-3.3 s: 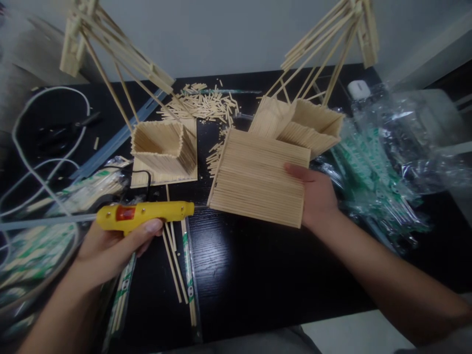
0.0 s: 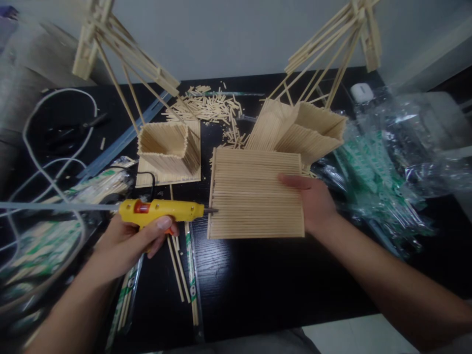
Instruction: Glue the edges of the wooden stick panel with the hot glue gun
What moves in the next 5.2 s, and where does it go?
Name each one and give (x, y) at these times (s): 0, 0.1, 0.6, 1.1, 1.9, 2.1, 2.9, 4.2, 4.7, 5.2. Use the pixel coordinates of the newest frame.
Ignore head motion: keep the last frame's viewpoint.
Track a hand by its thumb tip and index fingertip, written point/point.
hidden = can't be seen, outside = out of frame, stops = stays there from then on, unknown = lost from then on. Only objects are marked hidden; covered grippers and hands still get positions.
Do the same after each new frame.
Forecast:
yellow hot glue gun: (159, 210) (159, 210) (158, 211) (147, 203) (149, 204) (150, 206) (150, 204) (159, 212) (167, 223) (170, 243)
flat wooden stick panel: (257, 193) (256, 194) (256, 198) (251, 214) (253, 215) (253, 213) (252, 211) (256, 203) (257, 197) (259, 190)
left hand: (172, 217)/(176, 232) (172, 216)/(176, 231) (167, 215)/(172, 232) (162, 203)/(171, 217) (164, 205)/(171, 219) (166, 207)/(171, 220) (167, 207)/(173, 219) (172, 219)/(177, 234) (176, 232)/(176, 243) (172, 260)/(174, 253)
right hand: (273, 176)/(258, 168) (273, 177)/(257, 167) (272, 180)/(256, 172) (266, 191)/(261, 190) (266, 190)/(257, 187) (267, 188)/(257, 185) (267, 188)/(260, 186) (271, 181)/(253, 176) (274, 178)/(254, 168) (277, 173)/(255, 165)

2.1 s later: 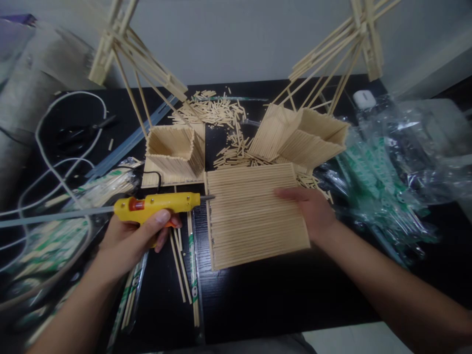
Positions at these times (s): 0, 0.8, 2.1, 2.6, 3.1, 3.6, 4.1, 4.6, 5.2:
yellow hot glue gun: (156, 206) (157, 205) (164, 213) (171, 223) (174, 243) (130, 201) (144, 197) (138, 193) (107, 186)
flat wooden stick panel: (256, 215) (255, 214) (258, 206) (260, 200) (262, 193) (254, 200) (252, 199) (244, 195) (227, 226)
left hand: (172, 208)/(176, 221) (172, 208)/(178, 220) (177, 219)/(181, 235) (180, 232)/(179, 243) (176, 260)/(177, 253) (155, 215)/(166, 207) (190, 229)/(184, 206) (190, 225)/(183, 211) (176, 210)/(158, 196)
right hand: (269, 191)/(259, 188) (270, 191)/(263, 189) (274, 185)/(256, 179) (276, 181)/(257, 171) (279, 177)/(258, 168) (277, 173)/(258, 173) (274, 176)/(258, 175) (271, 187)/(261, 165) (267, 221)/(251, 202)

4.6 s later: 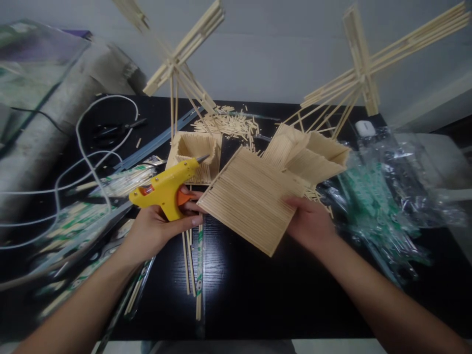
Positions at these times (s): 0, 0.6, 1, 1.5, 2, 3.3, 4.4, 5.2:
yellow hot glue gun: (165, 186) (144, 177) (152, 179) (150, 183) (152, 183) (168, 193) (171, 193) (174, 198)
flat wooden stick panel: (254, 200) (238, 225) (232, 240) (243, 198) (238, 223) (254, 211) (256, 208) (259, 202)
left hand: (206, 219)/(199, 207) (196, 205)/(180, 191) (198, 206)/(187, 193) (193, 201)/(179, 196) (194, 208)/(174, 196) (179, 197)/(183, 210) (181, 198)/(182, 215) (184, 200)/(180, 220)
right hand: (279, 195)/(270, 175) (274, 224)/(260, 206) (267, 248)/(255, 221) (270, 239)/(260, 209) (285, 219)/(251, 214) (263, 212)/(265, 198) (267, 208)/(268, 197) (271, 202)/(272, 190)

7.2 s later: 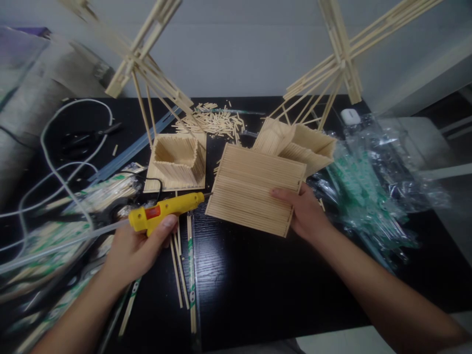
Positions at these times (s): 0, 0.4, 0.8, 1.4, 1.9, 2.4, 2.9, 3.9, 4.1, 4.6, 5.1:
yellow hot glue gun: (165, 210) (166, 210) (167, 210) (167, 210) (160, 213) (165, 216) (166, 215) (156, 210) (152, 208) (147, 205) (141, 205)
flat wooden stick panel: (256, 189) (258, 187) (261, 182) (265, 178) (263, 182) (260, 187) (254, 196) (247, 222) (247, 228) stops
left hand: (173, 215)/(169, 231) (174, 217)/(164, 236) (173, 217)/(165, 238) (174, 217)/(164, 240) (167, 217)/(175, 230) (170, 217)/(176, 237) (171, 214)/(175, 239) (163, 209)/(171, 229) (160, 208)/(168, 227) (157, 206)/(169, 223) (150, 207)/(165, 221)
right hand: (266, 189)/(272, 181) (268, 187)/(274, 180) (271, 184)/(278, 175) (274, 182)/(286, 176) (273, 182)/(282, 176) (271, 187)/(277, 180) (266, 194)/(269, 185) (260, 211)/(262, 203) (259, 213)/(260, 206) stops

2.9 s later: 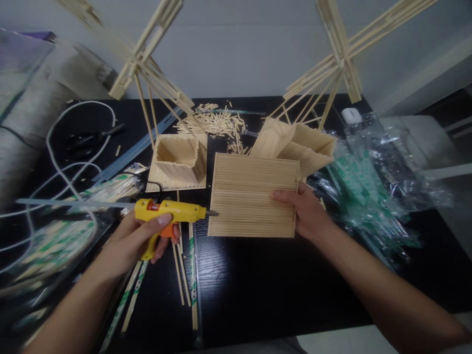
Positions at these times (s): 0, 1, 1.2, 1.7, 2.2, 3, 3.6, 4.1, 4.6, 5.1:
yellow hot glue gun: (167, 213) (158, 208) (155, 207) (150, 204) (144, 204) (154, 209) (160, 216) (169, 228) (162, 225) (165, 222)
flat wooden stick panel: (254, 195) (248, 221) (248, 227) (247, 230) (247, 227) (250, 220) (254, 205) (257, 193) (258, 188) (261, 185)
left hand: (172, 213)/(176, 237) (165, 208)/(173, 228) (162, 207)/(170, 225) (159, 205)/(170, 222) (152, 205)/(167, 219) (164, 212)/(172, 226) (167, 222)/(177, 236) (172, 235)/(177, 250) (169, 232)/(174, 242) (179, 230)/(165, 236)
right hand: (266, 193)/(269, 184) (260, 210)/(262, 202) (260, 212)/(261, 205) (259, 216)/(259, 207) (259, 214)/(261, 206) (262, 207)/(264, 198) (266, 196)/(266, 187) (269, 189)/(270, 181) (269, 185)/(273, 180) (269, 184)/(277, 178)

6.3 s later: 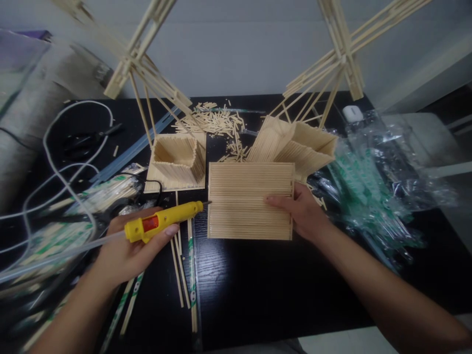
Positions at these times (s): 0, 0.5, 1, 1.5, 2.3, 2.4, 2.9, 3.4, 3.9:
yellow hot glue gun: (163, 219) (155, 216) (143, 210) (144, 209) (152, 213) (153, 215) (159, 218) (166, 225) (166, 229)
flat wooden stick panel: (251, 201) (247, 209) (247, 216) (247, 223) (251, 217) (251, 216) (254, 205) (256, 196) (257, 193)
left hand: (177, 223)/(168, 237) (170, 218)/(164, 228) (159, 213)/(158, 222) (159, 213)/(166, 223) (165, 218)/(171, 235) (166, 220)/(171, 236) (169, 224)/(174, 241) (172, 232)/(174, 250) (173, 236)/(175, 251)
right hand: (260, 198)/(265, 187) (257, 207)/(259, 195) (256, 213)/(257, 197) (259, 213)/(261, 204) (261, 207)/(264, 197) (261, 205)/(264, 195) (265, 196)/(266, 185) (267, 191)/(269, 183) (267, 190)/(269, 181)

